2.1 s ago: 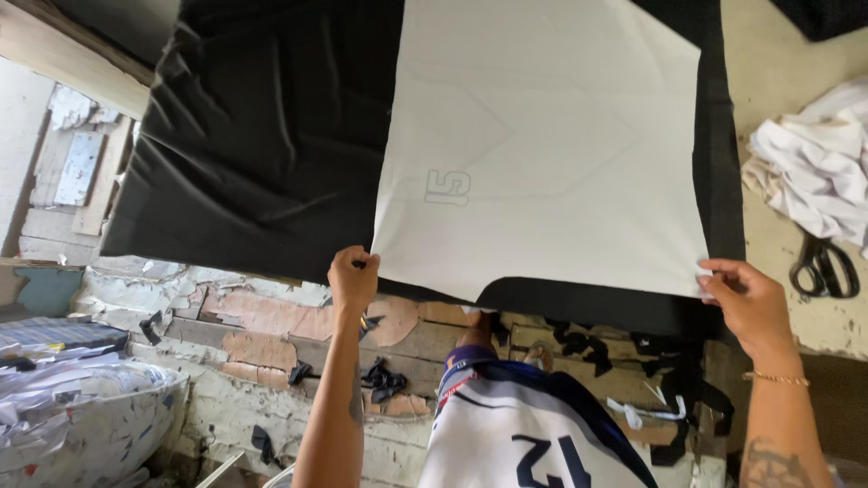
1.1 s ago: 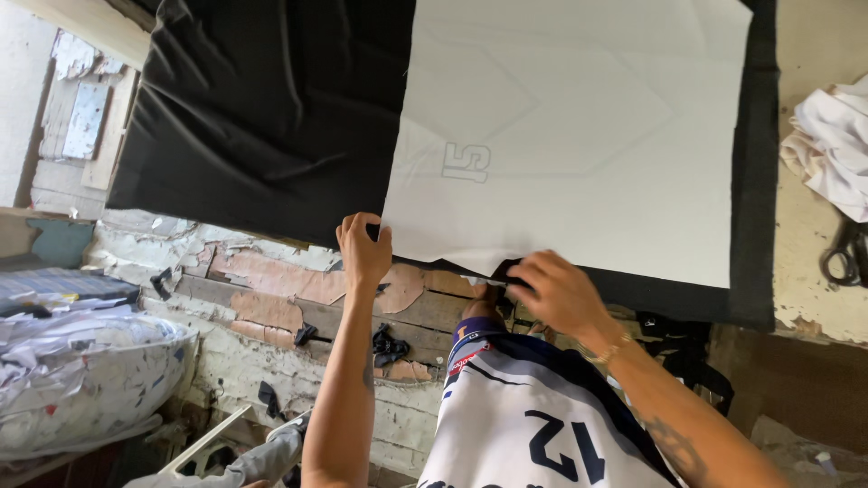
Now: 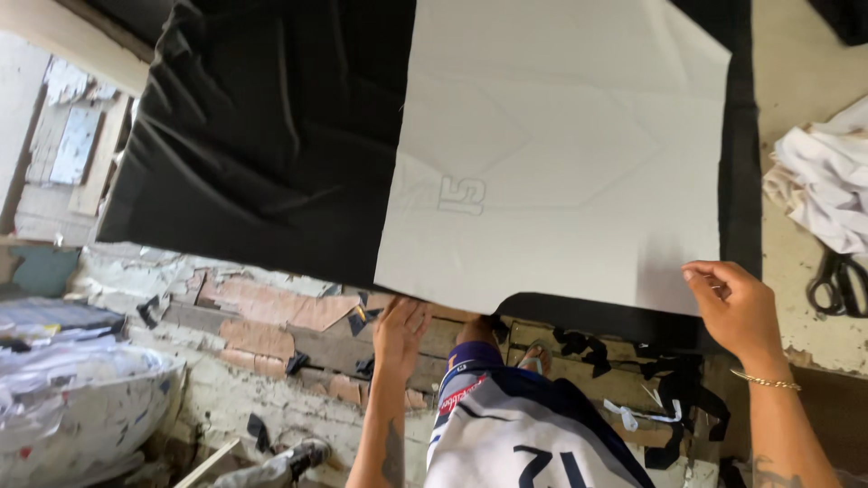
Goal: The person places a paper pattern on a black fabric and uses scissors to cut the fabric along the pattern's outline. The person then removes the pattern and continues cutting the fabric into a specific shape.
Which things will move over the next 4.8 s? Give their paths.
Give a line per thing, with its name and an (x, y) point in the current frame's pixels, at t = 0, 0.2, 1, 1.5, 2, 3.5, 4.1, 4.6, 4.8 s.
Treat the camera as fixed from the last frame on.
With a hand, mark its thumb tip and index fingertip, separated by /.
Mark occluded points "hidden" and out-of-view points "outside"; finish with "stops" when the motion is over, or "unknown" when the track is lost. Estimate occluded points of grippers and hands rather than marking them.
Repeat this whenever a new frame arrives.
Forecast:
white jersey pattern piece marked 15: (559, 149) (559, 149) (559, 149) (536, 154) (530, 154) (540, 166) (526, 169) (542, 156) (545, 155)
large black fabric sheet: (305, 142) (293, 135) (367, 148) stops
left hand: (409, 305)/(406, 297) (412, 307)/(413, 306) (401, 329)/(402, 333) (717, 296)/(696, 276) (701, 296)/(701, 295) (704, 302)/(708, 311) (669, 305)/(670, 307) (665, 300)/(657, 302) (669, 292)/(664, 287)
right hand: (689, 277)/(682, 273) (704, 221)/(696, 219) (731, 18)/(723, 24) (676, 15)/(680, 9) (674, 13)/(682, 2) outside (690, 4)/(690, 8) (701, 53)/(707, 20) (704, 56)/(711, 16)

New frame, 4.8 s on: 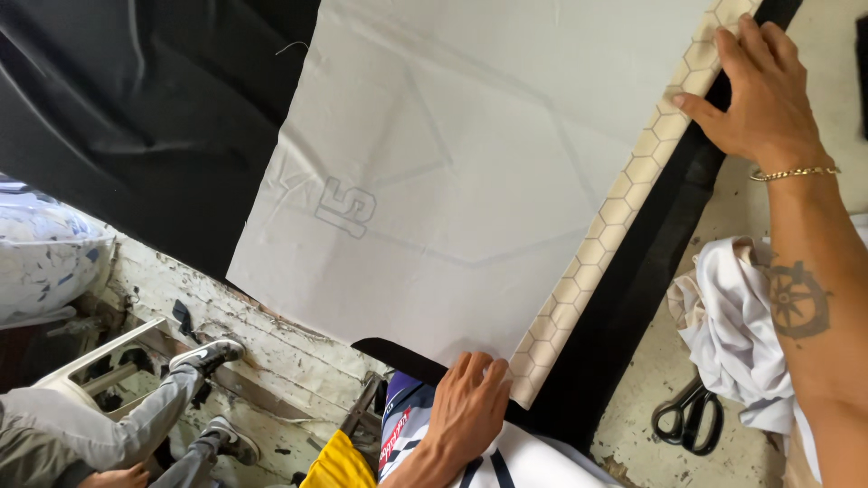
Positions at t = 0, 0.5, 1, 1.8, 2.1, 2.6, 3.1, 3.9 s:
left hand: (504, 380)/(503, 372) (518, 385)/(504, 378) (526, 389)/(511, 387) (519, 387)/(508, 385) (527, 392)/(510, 385) stops
right hand: (678, 99)/(719, 37) (625, 205)/(667, 124) (587, 277)/(620, 190) (611, 255)/(641, 186) (604, 260)/(632, 192) (610, 250)/(642, 184) (665, 174)/(709, 110) (671, 129)/(718, 68)

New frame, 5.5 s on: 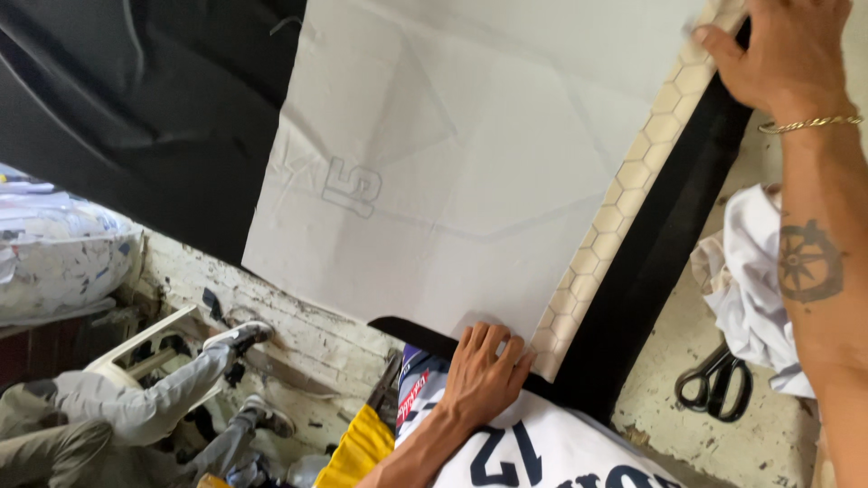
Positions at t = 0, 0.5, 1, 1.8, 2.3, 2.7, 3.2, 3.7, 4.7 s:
white jersey pattern piece marked 15: (468, 142) (466, 143) (458, 145) (453, 135) (451, 133) (446, 156) stops
large black fabric sheet: (176, 102) (176, 102) (176, 102) (176, 102) (176, 102) (176, 102) (144, 81) (152, 104) (157, 122)
black-handled scissors: (719, 369) (719, 369) (719, 369) (718, 364) (698, 403) (616, 449) (538, 460) (515, 464) (512, 450)
left hand: (532, 350)/(518, 349) (532, 357)/(514, 348) (528, 365)/(509, 350) (531, 384)/(541, 355) (537, 400)/(544, 367) (513, 419)/(507, 381) (512, 389)/(506, 384) (522, 407)/(511, 413) (521, 423)/(491, 438)

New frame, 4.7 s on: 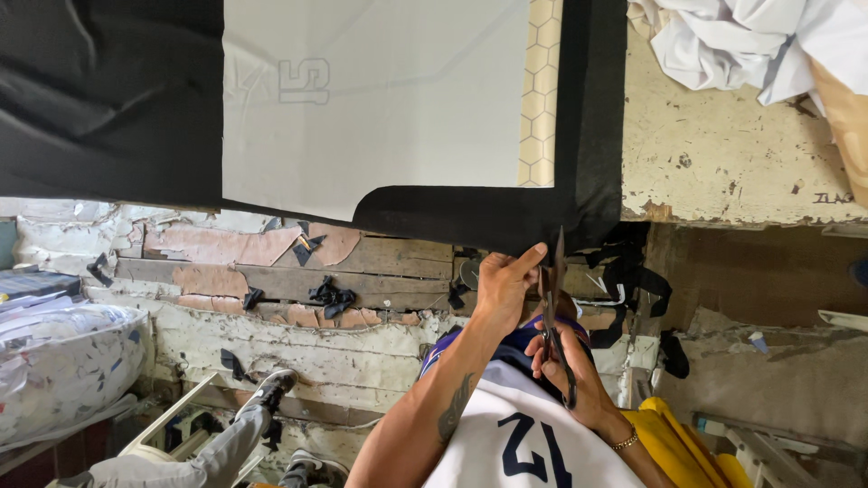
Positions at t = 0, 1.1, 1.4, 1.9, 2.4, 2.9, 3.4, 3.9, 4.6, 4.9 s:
large black fabric sheet: (115, 81) (135, 101) (139, 106) (133, 99) (128, 89) (125, 88) (121, 80) (117, 74) (121, 68) (117, 60)
black-handled scissors: (553, 309) (554, 276) (554, 262) (558, 223) (561, 199) (562, 175) (561, 144) (565, 101) (566, 53) (568, 2)
left hand: (543, 247)/(519, 273) (540, 248)/(500, 279) (548, 255)/(533, 275) (549, 254)/(538, 266) (553, 254)/(544, 255) (551, 249)/(533, 255) (548, 245)/(529, 250) (546, 228)/(531, 229) (537, 235)/(527, 225) (538, 233)/(526, 223)
right hand: (544, 356)/(534, 326) (531, 317)/(536, 318) (534, 300)/(534, 304) (532, 259)/(537, 278) (537, 234)/(545, 250) (534, 208)/(548, 220) (534, 176)/(551, 189) (537, 130)/(553, 150) (537, 88)/(551, 108) (540, 29)/(558, 57)

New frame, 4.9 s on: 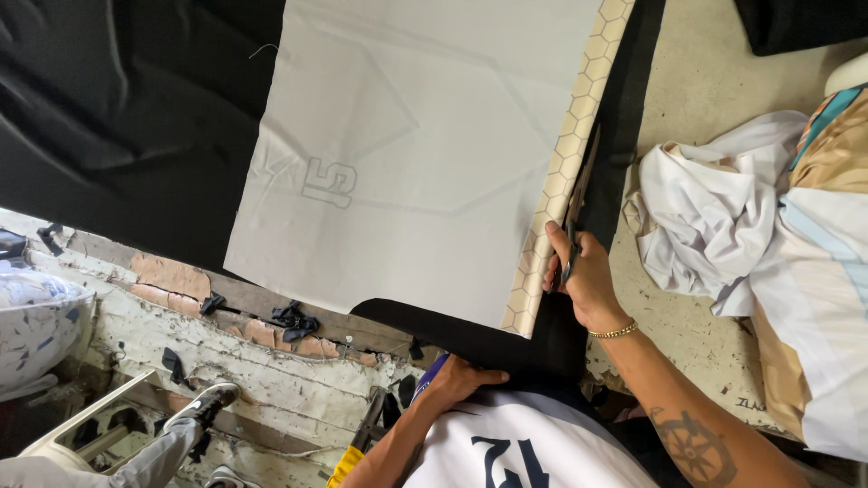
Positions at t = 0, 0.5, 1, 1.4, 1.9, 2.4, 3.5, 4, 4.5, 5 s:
large black fabric sheet: (149, 115) (147, 115) (145, 113) (147, 106) (156, 99) (155, 91) (161, 104) (154, 97) (147, 85) (138, 132)
black-handled scissors: (576, 210) (585, 187) (590, 158) (590, 147) (598, 115) (610, 74) (626, 24) (640, 1) outside (649, 53)
left hand: (508, 378)/(499, 355) (488, 364)/(444, 373) (489, 365)/(488, 357) (489, 362)/(488, 354) (490, 361)/(481, 352) (490, 361)/(483, 357) (490, 360)/(483, 357) (491, 358)/(482, 351) (490, 356)/(485, 349) (481, 349)/(471, 360)
right hand: (549, 223)/(558, 244) (558, 197)/(566, 217) (563, 172)/(574, 194) (562, 161)/(576, 184) (569, 124)/(583, 150) (583, 79)/(595, 111) (597, 19)/(606, 56) outside/(619, 28) outside/(629, 15) (624, 49)/(640, 62)

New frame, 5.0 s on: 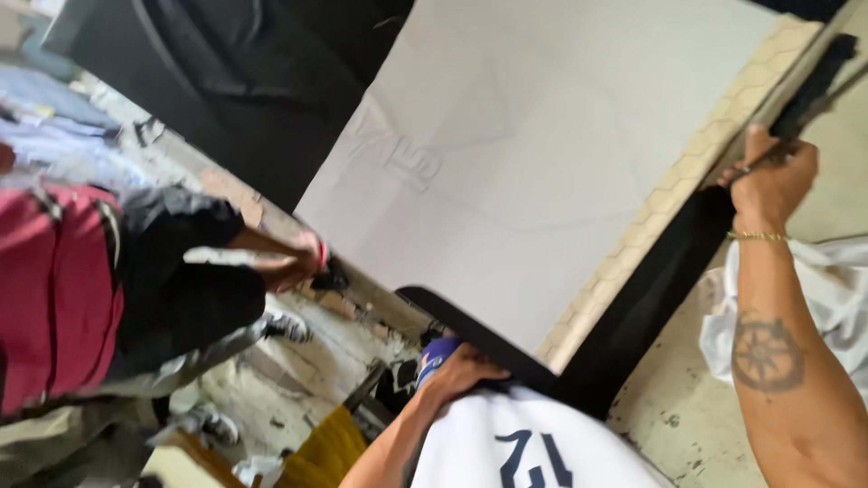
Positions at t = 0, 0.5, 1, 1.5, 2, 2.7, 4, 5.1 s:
large black fabric sheet: (264, 75) (257, 145) (262, 193) (474, 339) (477, 342) (472, 340) (466, 339) (457, 340)
black-handled scissors: (787, 136) (671, 294) (646, 463) (651, 368) (678, 478) (626, 415) (571, 391) (515, 346)
narrow black fabric strip: (811, 92) (687, 245) (676, 294) (653, 335) (642, 462) hidden hidden hidden
left hand: (508, 372)/(494, 379) (500, 375)/(482, 371) (515, 398)/(520, 377) (525, 395)/(525, 371) (531, 401)/(535, 396) (531, 402)/(534, 393) (529, 405)/(527, 412) (521, 409)/(496, 425)
right hand: (760, 124)/(772, 141) (633, 307)/(678, 307) outside/(653, 473) (637, 409)/(666, 387) outside/(684, 482) (644, 457)/(634, 424) (588, 429)/(579, 413) (526, 369)/(529, 369)

